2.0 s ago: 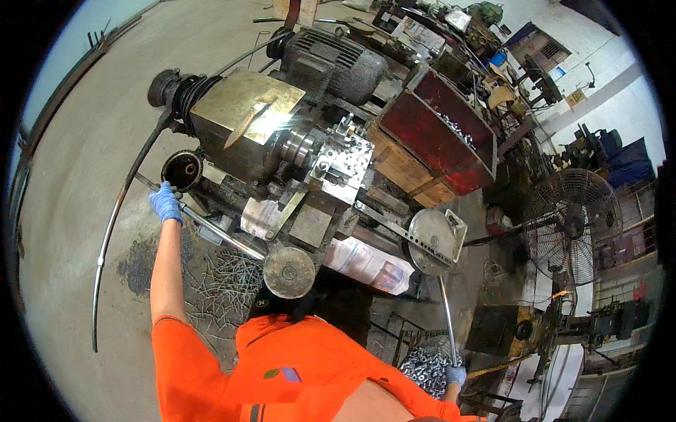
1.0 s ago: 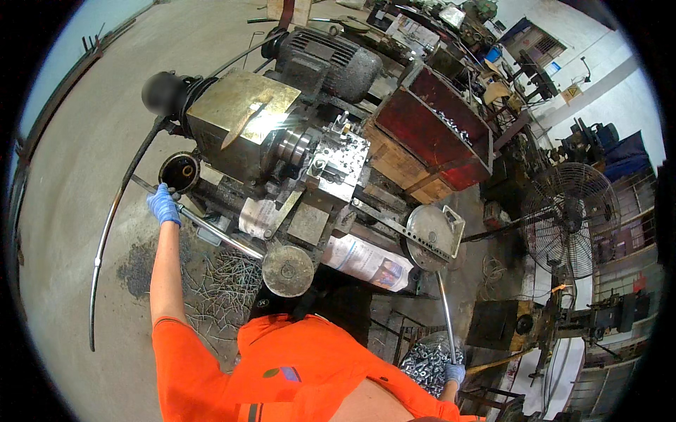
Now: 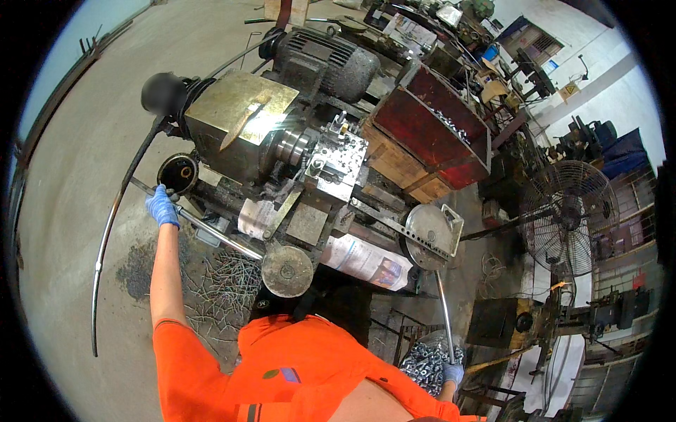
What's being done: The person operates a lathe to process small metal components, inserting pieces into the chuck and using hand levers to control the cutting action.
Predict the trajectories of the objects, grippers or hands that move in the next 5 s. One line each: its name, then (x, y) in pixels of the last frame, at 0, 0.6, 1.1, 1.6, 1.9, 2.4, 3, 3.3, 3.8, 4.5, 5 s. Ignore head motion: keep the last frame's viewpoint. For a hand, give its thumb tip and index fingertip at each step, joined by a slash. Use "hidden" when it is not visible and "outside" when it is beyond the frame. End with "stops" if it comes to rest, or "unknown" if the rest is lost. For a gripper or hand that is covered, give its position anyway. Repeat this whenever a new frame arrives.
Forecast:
steel feed lever with large disc: (445, 309) (443, 310) (443, 310) (442, 310) (441, 310) (441, 311) (440, 311) (440, 313) (441, 313) (449, 302) (467, 261)
right hand: (444, 364)/(454, 367) (444, 366)/(452, 368) (443, 366)/(449, 371) (443, 367)/(449, 370) (440, 369)/(447, 371) (440, 368)/(447, 371) (439, 369)/(444, 374) (438, 370)/(444, 375) (437, 370)/(444, 375) (451, 318)/(454, 323) (473, 268)/(484, 263)

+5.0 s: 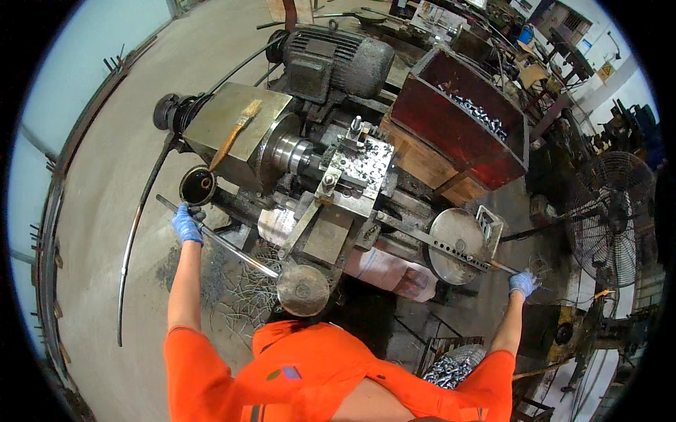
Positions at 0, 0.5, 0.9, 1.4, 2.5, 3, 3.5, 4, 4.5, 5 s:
long bent collet lever: (133, 232) (133, 232) (133, 232) (133, 232) (161, 211) (164, 197) (162, 189) hidden hidden hidden
steel feed lever with large disc: (507, 270) (513, 289) stops
left hand: (183, 203)/(189, 204) (183, 219)/(192, 221) (240, 234)/(232, 236) (236, 243)/(232, 240) (170, 222)/(165, 225) (171, 216)/(167, 220) (164, 209)/(164, 218) (166, 200)/(165, 213) (159, 202)/(159, 216) (164, 207)/(164, 215)
right hand: (514, 275)/(526, 271) (482, 306)/(501, 304) (453, 314)/(461, 314) (452, 278)/(460, 275) (291, 174)/(313, 167) (416, 129)/(435, 124) (395, 280)/(401, 272) (466, 356)/(467, 363) (473, 355)/(475, 357) (473, 350)/(476, 347)

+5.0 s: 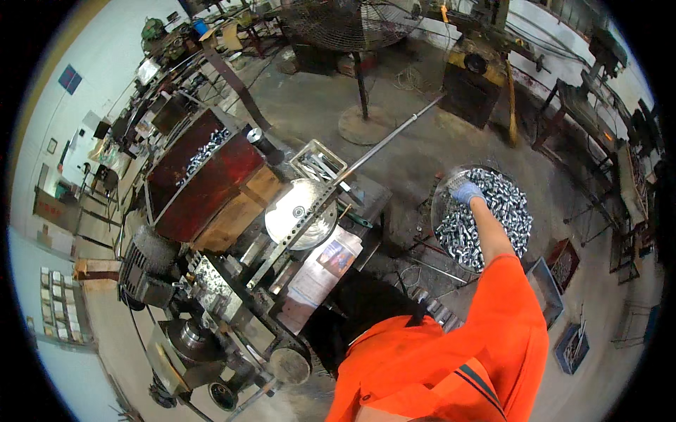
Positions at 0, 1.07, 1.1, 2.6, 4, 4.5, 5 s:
wooden-handled brush: (169, 360) (169, 360) (169, 360) (169, 360) (214, 322) (195, 350) (219, 316)
small metal component: hidden (195, 339) (195, 339) (199, 331) hidden (204, 327) (204, 327)
left hand: outside outside outside outside (217, 351)/(206, 344) (200, 383)/(187, 379) (218, 356)/(207, 349)
right hand: (445, 189)/(444, 184) (220, 350)/(209, 335) (217, 350)/(207, 332) (192, 334)/(199, 317) (334, 251)/(335, 250) stops

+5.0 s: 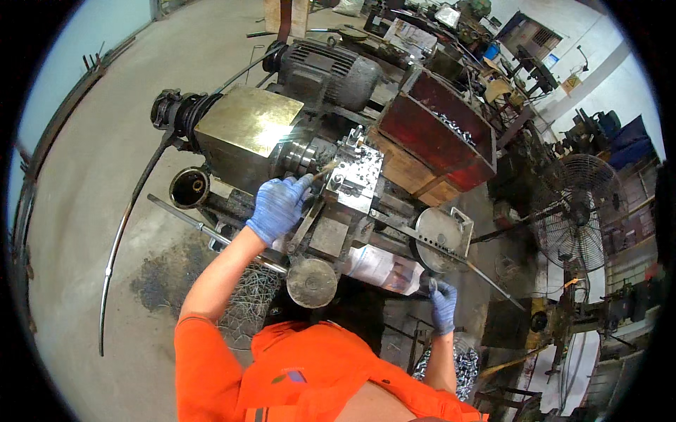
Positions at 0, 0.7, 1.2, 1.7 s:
wooden-handled brush: (320, 174) (260, 131) (244, 139) (244, 139)
steel feed lever with large disc: (489, 281) (489, 281) (483, 279) (466, 301)
left hand: (302, 192)/(308, 177) (252, 158)/(249, 140) (185, 242)/(184, 243) (213, 241)/(212, 234)
right hand: (430, 283)/(425, 282) (438, 278)/(436, 279) (481, 284)/(494, 278) (466, 312)/(475, 312)

